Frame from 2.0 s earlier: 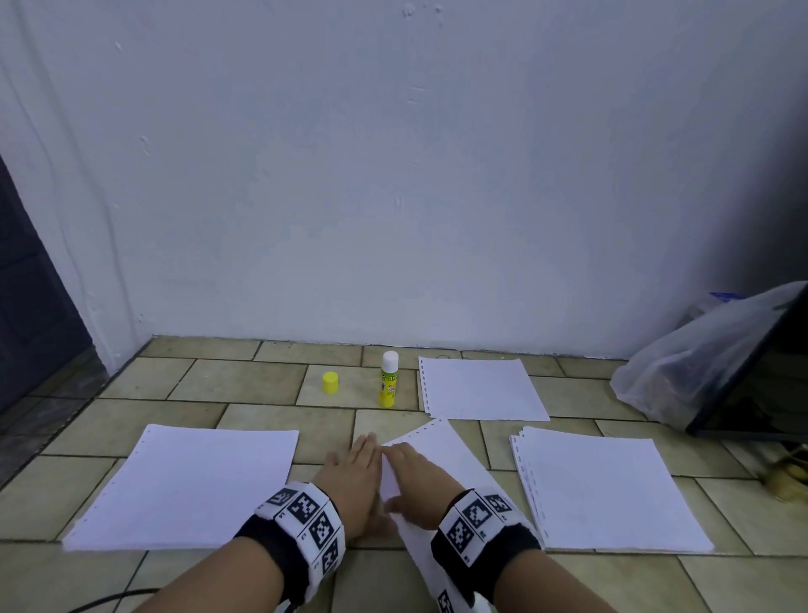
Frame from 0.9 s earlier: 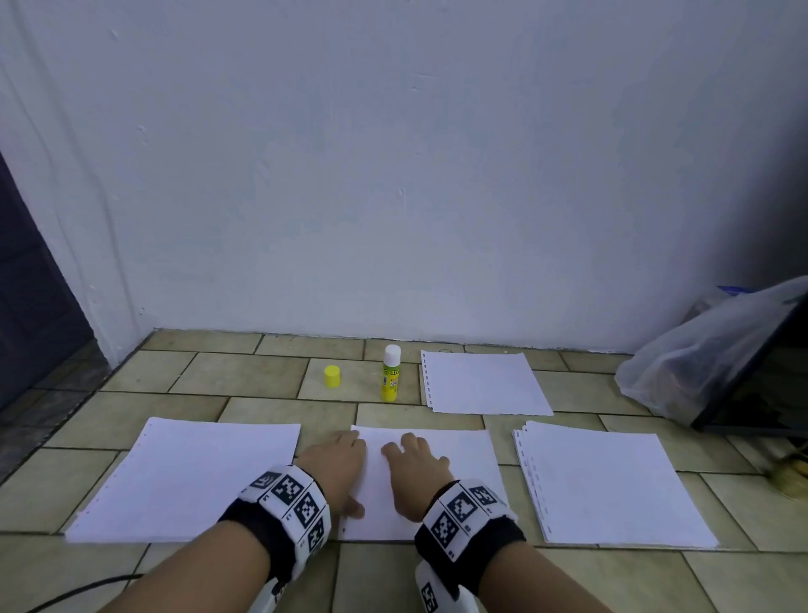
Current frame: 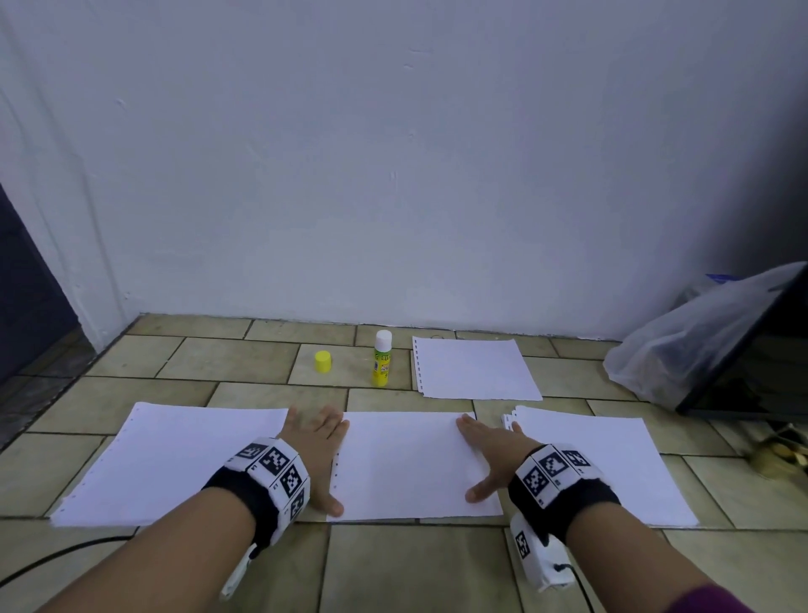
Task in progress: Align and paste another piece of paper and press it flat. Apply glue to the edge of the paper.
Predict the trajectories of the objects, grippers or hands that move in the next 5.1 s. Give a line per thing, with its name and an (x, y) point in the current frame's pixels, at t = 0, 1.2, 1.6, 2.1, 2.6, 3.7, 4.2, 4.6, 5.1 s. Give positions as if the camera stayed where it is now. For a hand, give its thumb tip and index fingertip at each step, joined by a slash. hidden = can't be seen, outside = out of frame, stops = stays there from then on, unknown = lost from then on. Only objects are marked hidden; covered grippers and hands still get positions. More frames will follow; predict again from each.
white perforated paper sheet: (410, 463) (414, 462) (411, 456) (476, 400) (475, 358) (460, 369) stops
left hand: (340, 507)/(343, 413) (326, 478)/(331, 407) (328, 509)/(340, 406) (325, 440)/(334, 405) (325, 435)/(328, 407) (321, 432)/(332, 407) (323, 432)/(334, 407) (328, 493)/(335, 412) (232, 527)/(220, 497)
right hand: (464, 494)/(460, 412) (465, 455)/(472, 410) (469, 494)/(453, 467) (543, 438)/(519, 405) (530, 372)/(506, 359) (487, 399)/(494, 379) (489, 401)/(509, 360) (508, 527)/(526, 430) (500, 521)/(527, 426)

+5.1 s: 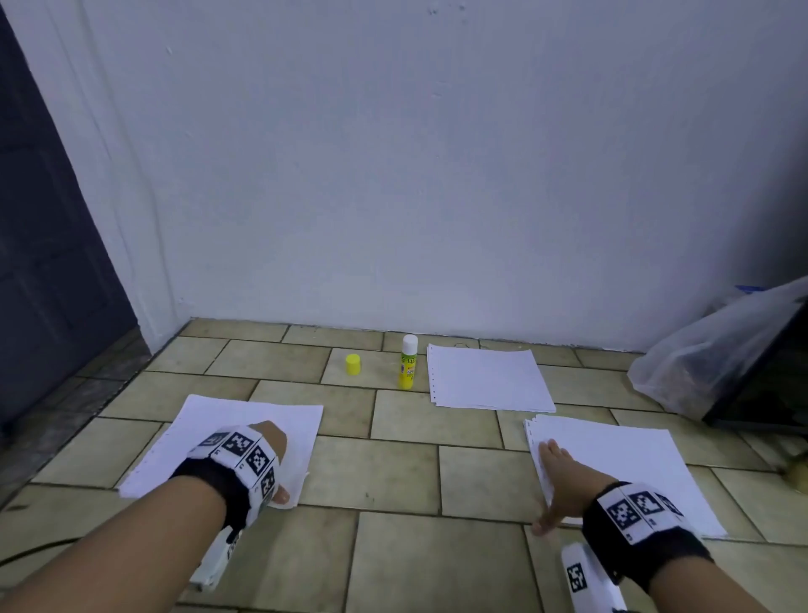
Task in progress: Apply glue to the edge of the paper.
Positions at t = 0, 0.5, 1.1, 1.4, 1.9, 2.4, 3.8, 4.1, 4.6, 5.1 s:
white perforated paper sheet: (227, 445) (285, 434) (413, 475) (408, 474) (412, 476) (410, 467) (415, 479) (416, 481) (421, 469) (420, 469)
yellow glue stick: (408, 361) (408, 361) (408, 361) (408, 361) (407, 361) (477, 387) (504, 406) (493, 405) (441, 392) (448, 407)
left hand: (270, 510)/(258, 484) (358, 445)/(354, 451) (405, 483)/(436, 458) (390, 491)/(434, 459) (390, 492)/(419, 467) (401, 486)/(434, 445) (389, 486)/(423, 447) (401, 506)/(420, 455) (406, 494)/(417, 441) (403, 495)/(415, 443)
right hand: (521, 519)/(548, 430) (518, 478)/(543, 459) (558, 443)/(545, 447) (495, 405)/(494, 410) (404, 366)/(412, 350) (466, 387)/(471, 367) (493, 412)/(503, 395) (483, 404)/(494, 393) (434, 395)/(435, 382) (442, 411)/(438, 398)

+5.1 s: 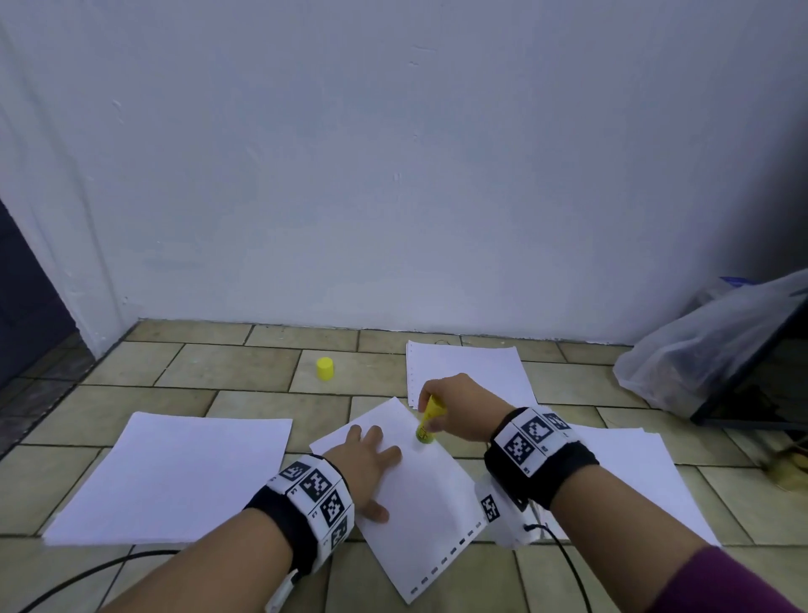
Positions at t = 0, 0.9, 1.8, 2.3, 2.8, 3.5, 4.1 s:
white perforated paper sheet: (401, 487) (399, 490) (387, 490) (387, 501) (405, 506) (400, 489) (402, 495)
yellow glue stick: (431, 418) (475, 417) (434, 406) (478, 457) (449, 405) (421, 417) (503, 472)
left hand: (383, 518)/(395, 455) (376, 509)/(392, 453) (393, 518)/(397, 449) (376, 511)/(393, 461) (383, 526)/(397, 454) (381, 516)/(386, 448) (337, 465)/(382, 451)
right hand: (424, 424)/(420, 408) (469, 414)/(472, 402) (430, 410)/(428, 392) (472, 455)/(468, 441) (447, 404)/(449, 392) (418, 419)/(412, 403) (495, 479)/(487, 464)

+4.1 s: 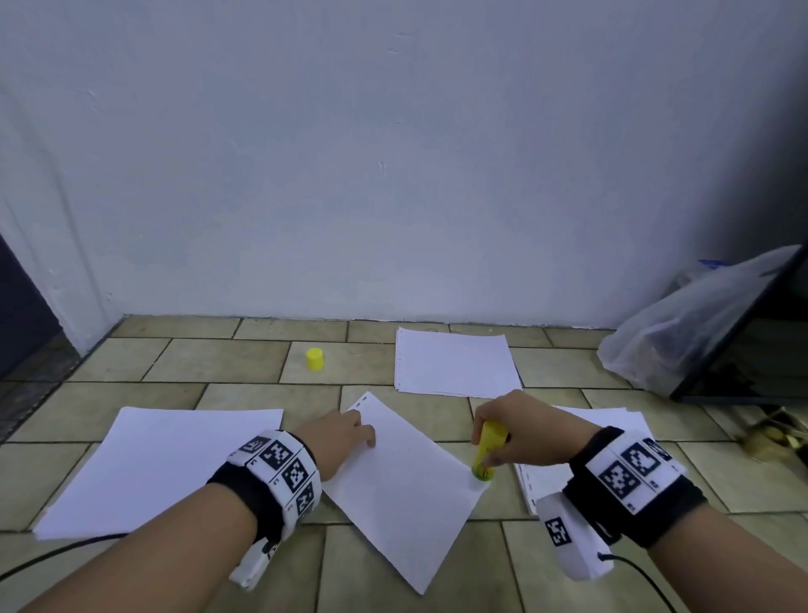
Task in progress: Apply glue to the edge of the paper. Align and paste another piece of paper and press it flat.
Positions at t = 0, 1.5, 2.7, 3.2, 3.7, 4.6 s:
white perforated paper sheet: (393, 479) (411, 457) (407, 458) (483, 427) (484, 417) hidden
white perforated paper sheet: (597, 458) (597, 458) (552, 438) (419, 451) (419, 451) (413, 450)
yellow glue stick: (489, 451) (366, 353) stops
left hand: (328, 452)/(373, 437) (362, 480)/(345, 425) (364, 481)/(348, 431) (355, 483)/(347, 432) (352, 482)/(348, 422) (346, 482)/(342, 432)
right hand: (482, 459)/(474, 445) (384, 358)/(389, 341) (538, 414)/(534, 406) (376, 461)/(388, 439) (371, 464)/(383, 435) (353, 466)/(365, 430)

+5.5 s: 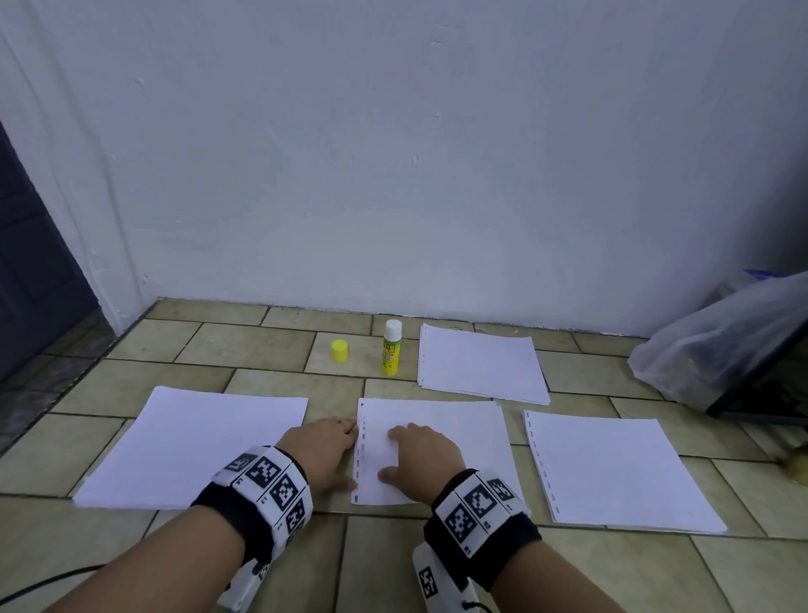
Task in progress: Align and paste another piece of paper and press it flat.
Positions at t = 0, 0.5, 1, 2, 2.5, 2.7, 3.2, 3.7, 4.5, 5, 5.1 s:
white perforated paper sheet: (434, 450) (435, 449) (435, 450) (436, 450) (436, 450) (436, 449) (435, 452) (432, 453) (421, 491) stops
left hand: (360, 479)/(365, 421) (357, 479)/(363, 419) (357, 478)/(361, 421) (357, 475)/(363, 415) (358, 479)/(359, 427) (366, 477)/(359, 422) (364, 480)/(361, 416) (364, 482)/(362, 412) (409, 493)/(404, 445) (389, 486)/(373, 406) (388, 485)/(369, 408)
right hand: (378, 464)/(392, 431) (374, 473)/(392, 434) (375, 480)/(394, 438) (379, 478)/(377, 445) (373, 480)/(366, 436) (370, 482)/(368, 438) (372, 475)/(373, 428) (452, 438)/(458, 407) (418, 465)/(423, 421) (397, 465)/(374, 408) (404, 453)/(386, 406)

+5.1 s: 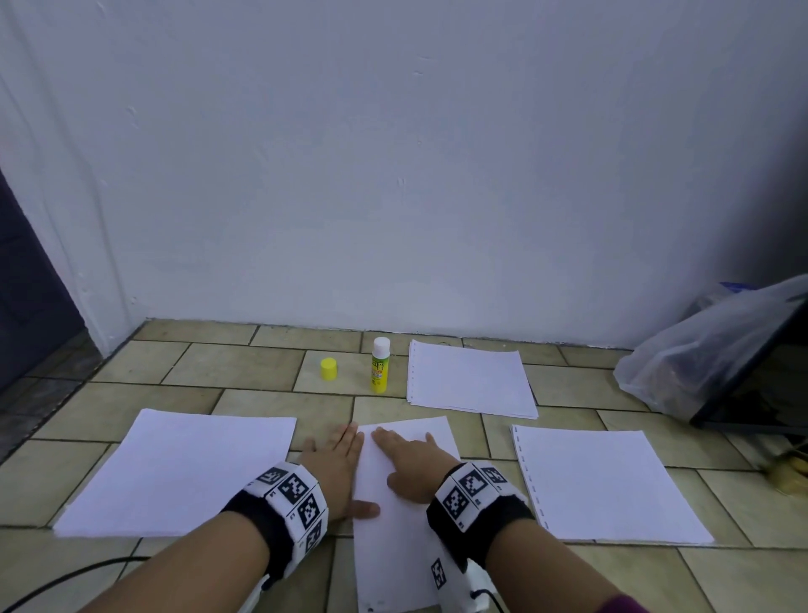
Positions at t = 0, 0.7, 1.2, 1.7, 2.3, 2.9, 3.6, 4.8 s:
white perforated paper sheet: (413, 507) (417, 508) (424, 499) (418, 482) (413, 487) (410, 503) (415, 505) (418, 478)
left hand: (378, 504)/(358, 426) (379, 475)/(351, 441) (366, 494)/(363, 447) (365, 503)/(353, 435) (370, 486)/(350, 442) (380, 500)/(381, 469) (376, 514)/(367, 433) (360, 494)/(349, 429)
right hand: (393, 472)/(375, 424) (429, 473)/(437, 433) (378, 486)/(384, 448) (388, 478)/(385, 432) (421, 488)/(430, 425) (388, 492)/(407, 451) (407, 497)/(423, 424) (448, 504)/(477, 411)

